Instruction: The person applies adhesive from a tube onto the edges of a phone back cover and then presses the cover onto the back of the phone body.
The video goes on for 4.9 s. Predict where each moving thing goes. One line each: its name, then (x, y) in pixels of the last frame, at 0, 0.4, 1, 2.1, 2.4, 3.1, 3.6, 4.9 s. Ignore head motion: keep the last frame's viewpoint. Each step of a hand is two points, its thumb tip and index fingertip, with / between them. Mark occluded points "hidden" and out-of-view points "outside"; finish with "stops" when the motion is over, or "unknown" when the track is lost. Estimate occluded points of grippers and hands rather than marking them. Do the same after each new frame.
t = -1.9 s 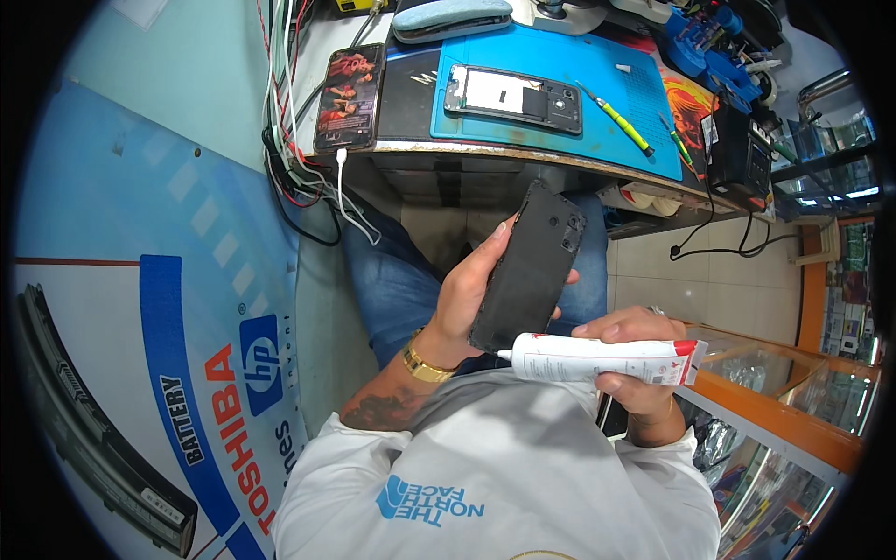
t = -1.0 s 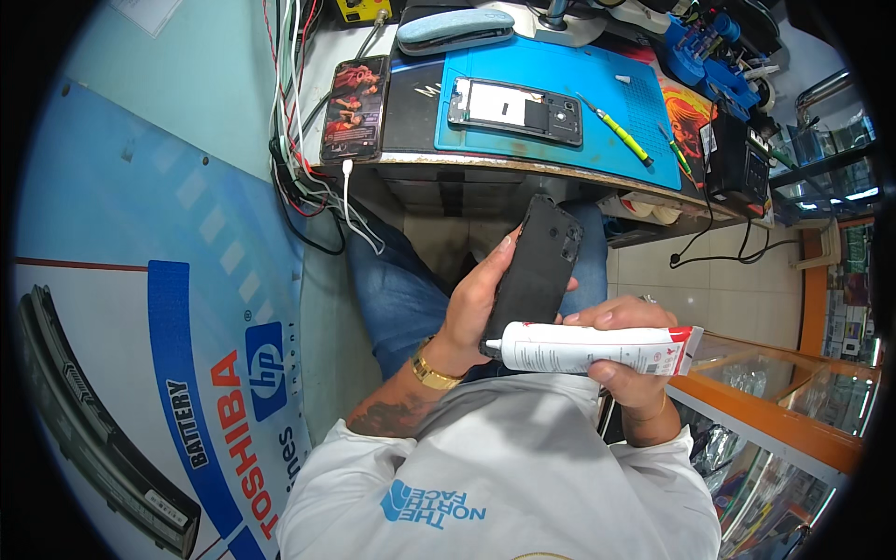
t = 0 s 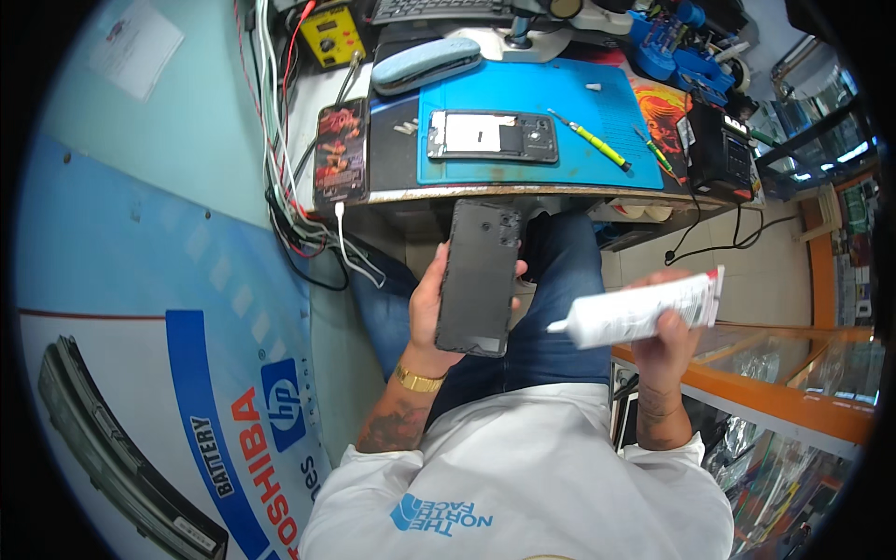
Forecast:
dark phone back cover: (477, 277) (444, 166) (457, 133) stops
white adhesive tube: (641, 311) (674, 241) (593, 216) (450, 330) (476, 327) (490, 329) (491, 331) (467, 245)
small white tube cap: (594, 87) (594, 87) (594, 87) (543, 199) (518, 250) (512, 270) (511, 281) hidden
left hand: (442, 246)/(498, 230) (384, 127)/(448, 114) (479, 216)/(412, 151) (452, 321)/(433, 268) (476, 318)/(468, 266) (491, 325)/(487, 271) (494, 330)/(487, 275) (473, 256)/(465, 229)
right hand: (666, 315)/(658, 276) (707, 264)/(684, 238) (624, 233)/(595, 214) (604, 85)/(602, 83) (530, 239)/(520, 224) (526, 264)/(520, 250) (520, 279)/(516, 266) (578, 273)/(576, 274)

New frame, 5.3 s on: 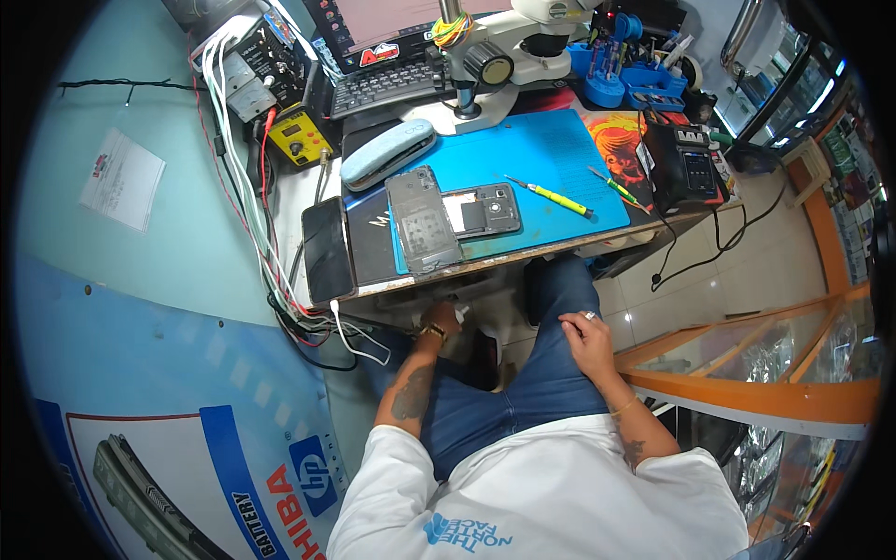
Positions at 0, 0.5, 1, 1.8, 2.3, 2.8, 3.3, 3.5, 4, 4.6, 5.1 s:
dark phone back cover: (423, 220) (423, 220) (423, 220) (423, 220) (421, 208) (425, 222) (542, 304) (520, 328) (501, 314) (489, 306) hidden
gray plastic drawer: (427, 308) (418, 306) (457, 299) hidden hidden hidden hidden hidden hidden hidden hidden
left hand: (455, 329)/(447, 311) (461, 286)/(468, 272) (454, 320)/(449, 321) (435, 258)/(381, 232) (460, 246)/(389, 193) (445, 285)/(387, 219) (532, 390)/(502, 272) (539, 391)/(503, 274) (353, 377)/(358, 356) (535, 329)/(549, 333) (512, 357)/(503, 346)
right hand: (567, 324)/(565, 321) (560, 324)/(557, 321) (544, 441)/(524, 454) (555, 351)/(545, 342) (548, 356)/(544, 350) (545, 341)/(537, 324) (562, 336)/(550, 285) (554, 332)/(536, 282) (544, 299)/(503, 302) (579, 346)/(594, 320) (613, 363)/(615, 353)

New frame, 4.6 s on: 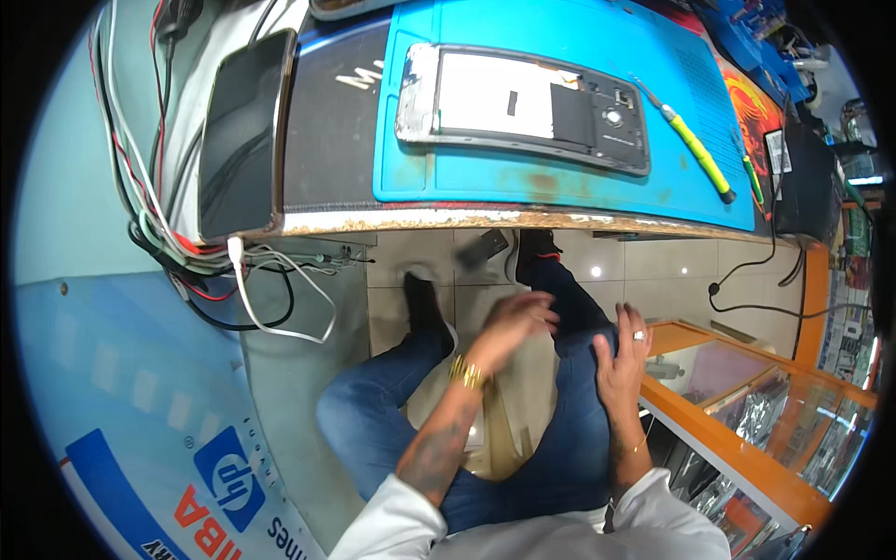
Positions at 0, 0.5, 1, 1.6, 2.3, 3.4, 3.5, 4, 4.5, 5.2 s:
dark phone back cover: (483, 249) hidden hidden hidden (516, 409) (549, 349) (556, 345) (633, 351) (705, 405) (529, 388)
phone body with white battery: (521, 109) (521, 109) (521, 109) (521, 109) (521, 109) (521, 109) (522, 115) (487, 95) (492, 297) (543, 466)
left hand: (541, 298)/(554, 303) (484, 300)/(476, 284) (483, 283)/(477, 262) (484, 290)/(477, 260) (488, 557)/(465, 478) (521, 154)/(526, 39) (517, 162)/(527, 51) (514, 129)/(489, 52) (498, 281)/(519, 236) (475, 473)/(556, 448)
right hand: (595, 337)/(620, 307) (619, 357)/(624, 345) (609, 350)/(613, 338) (598, 350)/(605, 332) (591, 427)/(516, 426) (623, 350)/(564, 336) (631, 348)/(572, 333) (723, 391)/(691, 365) (754, 485)/(769, 419) (532, 494)/(589, 469)

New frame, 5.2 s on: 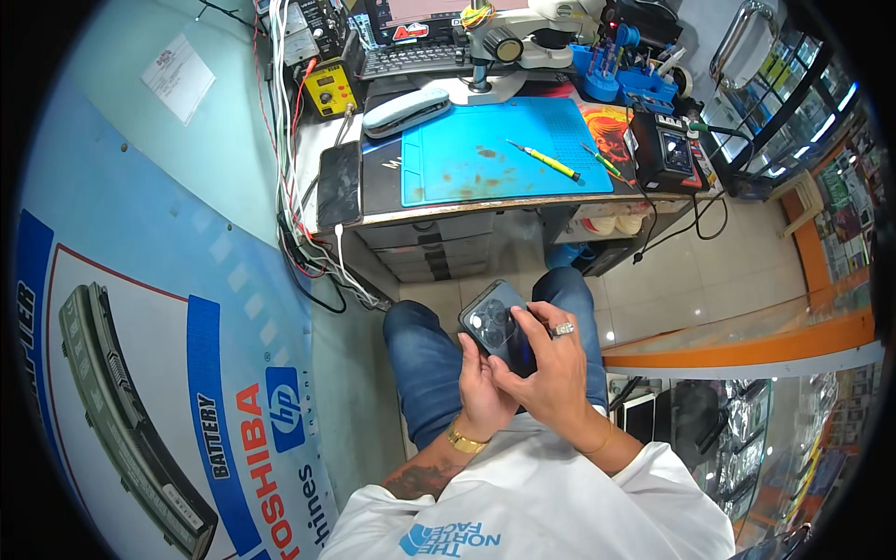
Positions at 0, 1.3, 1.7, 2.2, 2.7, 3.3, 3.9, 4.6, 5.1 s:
dark phone back cover: (507, 333) (508, 336) (507, 338) (501, 350) (510, 367) (514, 365) (514, 371) (508, 368) (517, 365)
phone body with white battery: (504, 336) (506, 338) (505, 340) (501, 350) (512, 367) (516, 365) (516, 371) (510, 368) (519, 365)
left hand: (461, 334)/(505, 315) (456, 341)/(503, 317) (460, 341)/(504, 319) (465, 343)/(501, 325) (481, 339)/(509, 341) (481, 316)/(493, 320) (480, 315)/(493, 324) (480, 315)/(488, 317) (490, 332)/(493, 311)
right hand: (502, 361)/(520, 310) (497, 364)/(506, 319) (495, 365)/(504, 322) (503, 358)/(506, 323) (521, 317)/(516, 318) (529, 312)/(523, 312) (530, 310)/(520, 313) (514, 328)/(510, 318) (534, 321)/(524, 312)

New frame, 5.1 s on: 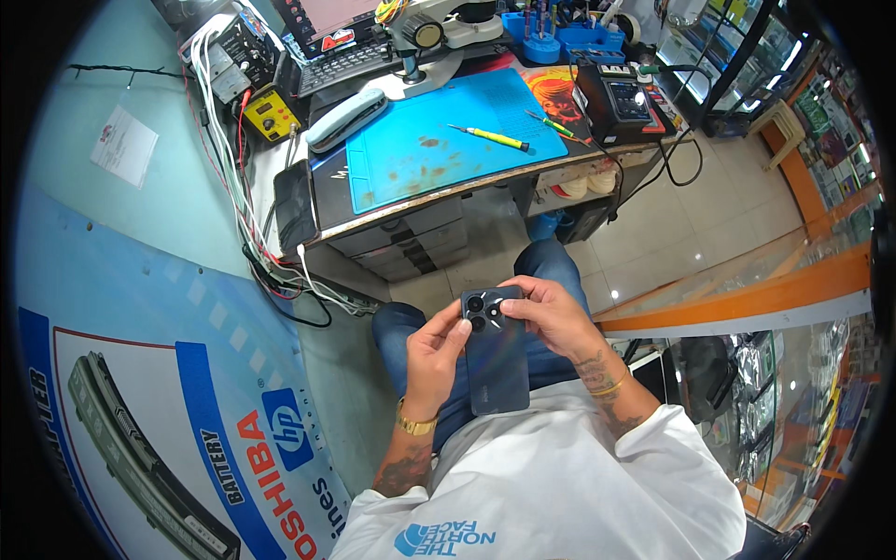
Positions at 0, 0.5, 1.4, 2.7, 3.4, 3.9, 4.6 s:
dark phone back cover: (496, 351) (496, 351) (480, 289) (482, 285) (509, 279) (488, 283) (500, 304)
phone body with white battery: (496, 351) (496, 351) (480, 289) (482, 285) (509, 279) (491, 284) (500, 307)
left hand: (462, 322)/(463, 300) (470, 333)/(469, 308) (464, 319)/(447, 278) (463, 328)/(461, 281) (488, 328)/(494, 315) (450, 319)/(470, 313) (476, 341)/(490, 323)
right hand: (504, 304)/(493, 296) (505, 310)/(493, 299) (494, 251)/(490, 248) (504, 313)/(497, 300) (525, 304)/(521, 286) (551, 273)/(537, 257) (528, 343)/(511, 342)

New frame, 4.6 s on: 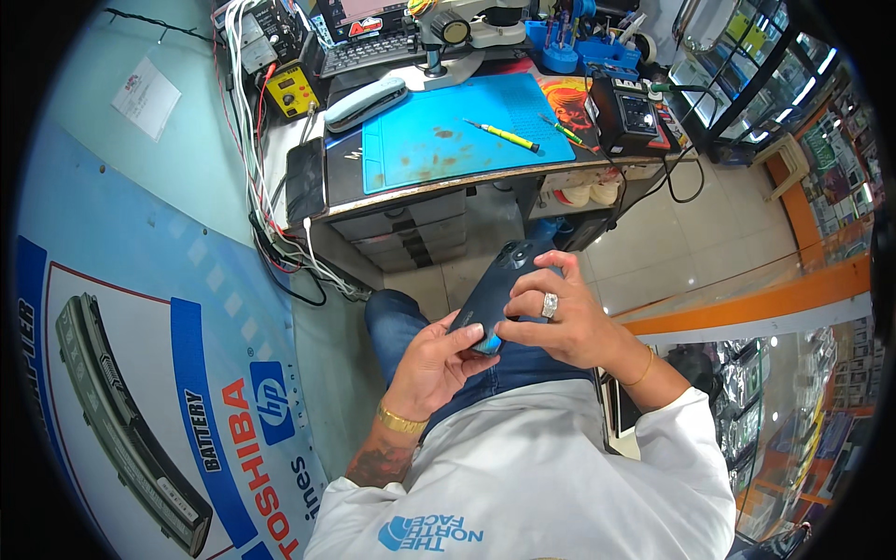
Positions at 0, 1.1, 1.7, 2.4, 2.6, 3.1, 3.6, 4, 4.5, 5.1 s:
dark phone back cover: (500, 291) (452, 168) outside outside hidden hidden outside outside outside outside
phone body with white battery: (500, 294) (452, 168) outside outside hidden hidden outside outside outside outside
left hand: (473, 325)/(488, 311) (477, 207)/(479, 202) outside/(504, 3) outside unknown
right hand: (524, 331)/(508, 327) (507, 205)/(508, 216) (554, 6)/(545, 24) outside unknown

